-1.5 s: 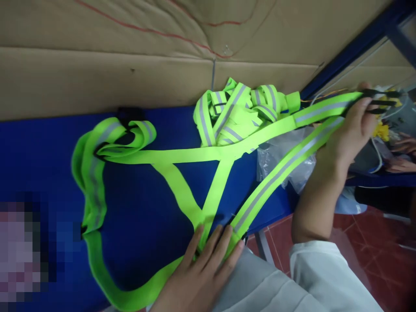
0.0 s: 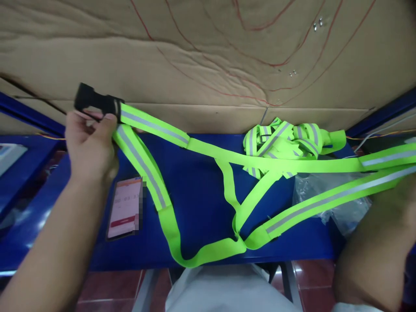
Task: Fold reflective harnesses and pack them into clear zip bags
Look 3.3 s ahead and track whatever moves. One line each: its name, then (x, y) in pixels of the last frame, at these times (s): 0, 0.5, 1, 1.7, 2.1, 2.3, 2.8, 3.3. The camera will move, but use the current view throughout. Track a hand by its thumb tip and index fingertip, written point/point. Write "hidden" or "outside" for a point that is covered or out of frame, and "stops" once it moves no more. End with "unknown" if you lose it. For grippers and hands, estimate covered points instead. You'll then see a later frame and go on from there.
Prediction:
neon green reflective harness: (242, 195) (244, 199) (232, 209) (231, 207) (231, 210) (231, 211) (229, 210) (231, 212)
left hand: (119, 114)/(105, 118) (160, 149)/(153, 140) (220, 192)/(220, 192) (222, 195)/(221, 191) (222, 197)/(221, 191) (223, 198)/(223, 192) (224, 199)/(224, 194) (223, 196)/(221, 178)

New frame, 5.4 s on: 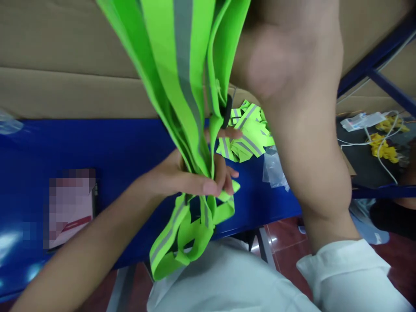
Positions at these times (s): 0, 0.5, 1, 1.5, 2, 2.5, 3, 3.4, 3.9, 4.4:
neon green reflective harness: (192, 121) (215, 192) (214, 199) (213, 178) (224, 193) (195, 192) (187, 194) (186, 198) (190, 194) (200, 197)
left hand: (219, 172)/(237, 160) (203, 237)/(205, 227) unknown

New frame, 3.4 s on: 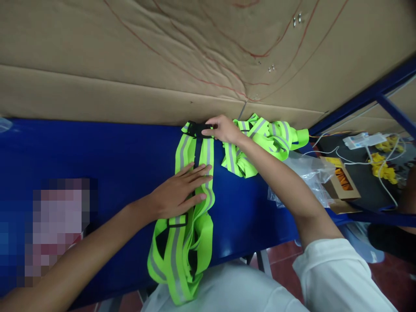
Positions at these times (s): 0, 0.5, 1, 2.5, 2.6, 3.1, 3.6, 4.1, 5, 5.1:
neon green reflective harness: (187, 215) (192, 209) (201, 212) (197, 219) (197, 219) (200, 222) (201, 224) (202, 229) (200, 220) (199, 220)
left hand: (205, 195)/(215, 181) (203, 155)/(202, 139) (217, 164)/(211, 145) (206, 199)/(212, 186) (207, 200)/(213, 187) (211, 204)/(215, 191) (213, 205)/(215, 191) (212, 203)/(214, 189) (216, 224)/(225, 198) (216, 225)/(225, 199)
right hand: (200, 131)/(203, 131) (201, 130)/(203, 128) (202, 133)/(200, 129) (202, 135)/(198, 125) (200, 139)/(193, 126) (193, 148)/(190, 132) (193, 151)/(190, 139) (195, 164)/(177, 158) (189, 168)/(183, 152) (188, 168)/(182, 152)

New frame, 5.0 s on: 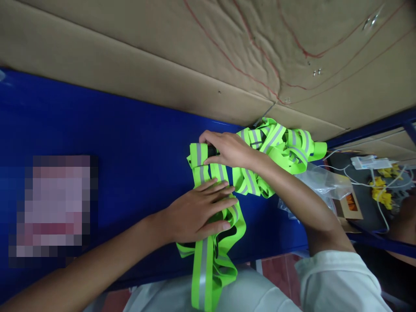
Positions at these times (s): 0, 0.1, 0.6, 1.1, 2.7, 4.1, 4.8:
neon green reflective harness: (211, 221) (211, 221) (212, 223) (204, 217) (193, 200) (202, 221) (200, 222)
left hand: (227, 228)/(238, 202) (228, 229)/(238, 202) (220, 212)/(225, 188) (212, 180)/(221, 177) unknown
right hand: (204, 163)/(201, 145) (203, 163)/(199, 144) (201, 163)/(197, 146) (202, 159)/(198, 144) (201, 148)/(201, 131) (200, 171)/(191, 152) (203, 169)/(201, 153)

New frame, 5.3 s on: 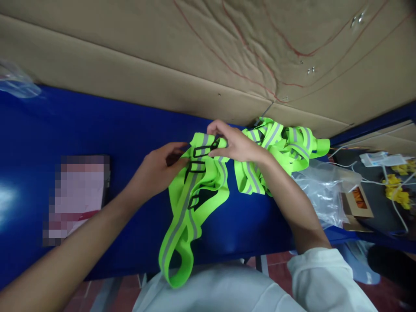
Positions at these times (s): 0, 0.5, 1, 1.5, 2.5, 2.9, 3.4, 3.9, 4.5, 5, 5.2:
neon green reflective harness: (196, 192) (199, 189) (202, 185) (207, 179) (208, 181) (206, 180) (204, 180) (209, 182) (192, 193) (186, 180) (188, 178)
left hand: (189, 158)/(188, 149) (207, 167)/(208, 167) (195, 156)/(211, 172) (218, 175)/(215, 152) (212, 187)/(218, 185) (221, 191)/(221, 184) (223, 192)/(226, 190) (227, 204)/(226, 206) (212, 179)/(212, 180) (207, 182)/(205, 173) (211, 183)/(208, 172)
right hand: (208, 155)/(208, 138) (219, 156)/(216, 132) (222, 150)/(209, 127) (219, 154)/(204, 133) (210, 155)/(200, 138) (201, 152)/(194, 136) (198, 156)/(194, 144) (209, 155)/(201, 140) (197, 159)/(176, 156) (182, 175)/(181, 153) (179, 178)/(191, 158)

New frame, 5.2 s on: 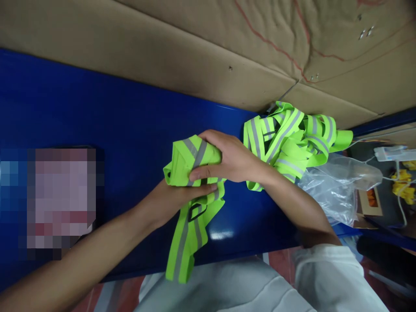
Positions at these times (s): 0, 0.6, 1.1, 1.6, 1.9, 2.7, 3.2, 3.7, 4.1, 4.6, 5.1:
neon green reflective harness: (194, 178) (201, 167) (194, 167) (186, 164) (173, 151) (192, 161) (181, 159) (179, 158) (181, 156) (204, 133) (210, 118)
left hand: (222, 186)/(216, 169) (232, 192)/(230, 194) (224, 180)/(218, 192) (215, 179)/(214, 184) (195, 147)/(201, 151) (211, 171)/(208, 160) (175, 155)/(176, 133) (144, 135)/(178, 132) (143, 129)/(189, 132) (198, 153)/(202, 133) (179, 152)/(193, 136)
right hand: (183, 180)/(196, 153) (191, 164)/(194, 132) (201, 152)/(178, 138) (195, 171)/(177, 149) (202, 167)/(189, 171) (200, 163)/(193, 145) (197, 158)/(180, 140) (169, 179)/(172, 137) (173, 181)/(176, 130) (218, 133)/(204, 108) (226, 114)/(210, 91)

